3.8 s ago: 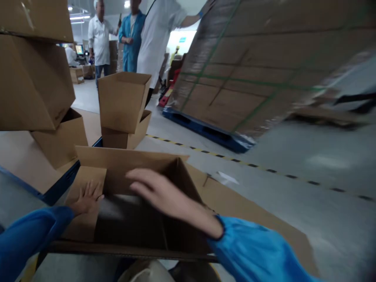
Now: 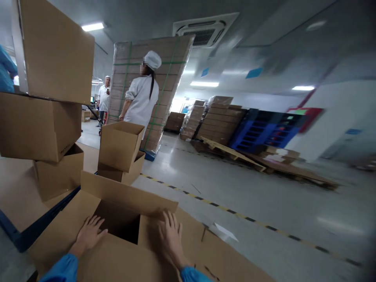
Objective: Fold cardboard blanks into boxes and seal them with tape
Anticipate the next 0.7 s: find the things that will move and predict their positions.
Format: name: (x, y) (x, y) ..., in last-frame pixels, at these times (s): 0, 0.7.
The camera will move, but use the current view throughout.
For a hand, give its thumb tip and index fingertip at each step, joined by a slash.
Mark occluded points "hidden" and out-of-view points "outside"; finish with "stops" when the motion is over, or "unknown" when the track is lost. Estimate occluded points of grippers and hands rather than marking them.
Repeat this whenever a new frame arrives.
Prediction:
left hand: (106, 230)/(104, 220) (105, 230)/(100, 212)
right hand: (159, 224)/(161, 214) (131, 195)/(129, 199)

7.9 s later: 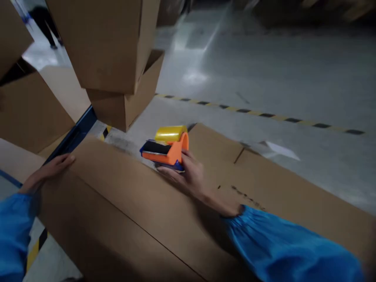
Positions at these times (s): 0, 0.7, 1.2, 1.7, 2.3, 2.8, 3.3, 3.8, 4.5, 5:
brown cardboard box: (129, 215) (105, 224) (101, 227) (99, 214) (99, 214) (99, 214) (99, 214) (100, 203) (102, 189) (108, 179)
orange and blue tape dispenser: (167, 149) (172, 189) (91, 179) (90, 182) (85, 177) (94, 208) (95, 204) (93, 204) (108, 227) (140, 271)
left hand: (68, 160)/(68, 162) (93, 159)/(96, 162) (92, 161)/(97, 163) unknown
right hand: (160, 169)/(167, 163) (160, 191)/(173, 204) (77, 191)/(94, 198) (75, 195)/(89, 203) (72, 184)/(86, 196) (79, 214)/(92, 235) (80, 208)/(92, 229) (78, 206)/(90, 227) (94, 229)/(107, 259) (127, 269)/outside

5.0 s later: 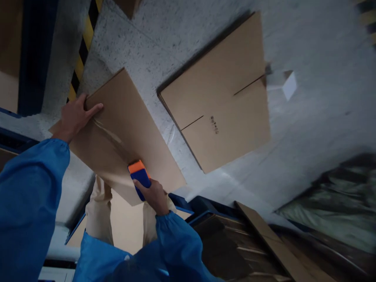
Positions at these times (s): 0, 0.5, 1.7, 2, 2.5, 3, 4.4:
brown cardboard box: (119, 137) (123, 136) (127, 122) (135, 130) (140, 135) (137, 134) (131, 130)
orange and blue tape dispenser: (140, 178) (141, 178) (147, 177) (176, 217) (183, 209) (193, 241) (168, 193)
left hand: (102, 105)/(88, 96) (137, 130)/(135, 112) (147, 146)/(148, 131) (149, 145)/(148, 128) (159, 145)/(149, 124) (160, 146)/(153, 125) (175, 185)/(179, 174)
right hand: (134, 180)/(141, 185) (137, 184)/(143, 186) (140, 183)/(146, 187) (173, 223)/(176, 225) (180, 212)/(182, 210) (188, 246)/(190, 244) (162, 191)/(164, 193)

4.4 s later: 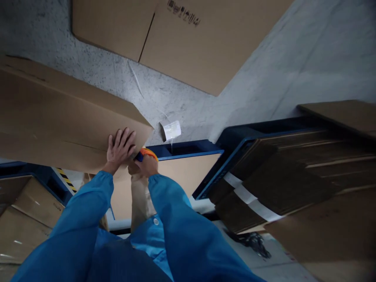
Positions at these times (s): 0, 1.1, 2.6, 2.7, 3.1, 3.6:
brown cardboard box: (68, 118) (65, 132) (65, 132) (65, 128) (53, 128) (57, 127)
orange and blue tape dispenser: (145, 156) (119, 205) (58, 174) (59, 171) (71, 161) (81, 161)
left hand: (134, 147)/(135, 133) (81, 202)/(97, 194) outside outside/(1, 110) outside (41, 127)/(33, 108)
right hand: (135, 158)/(142, 158) (110, 217)/(123, 197) (49, 181)/(66, 185) (51, 178)/(68, 181) (63, 167)/(79, 166) (72, 169)/(88, 166)

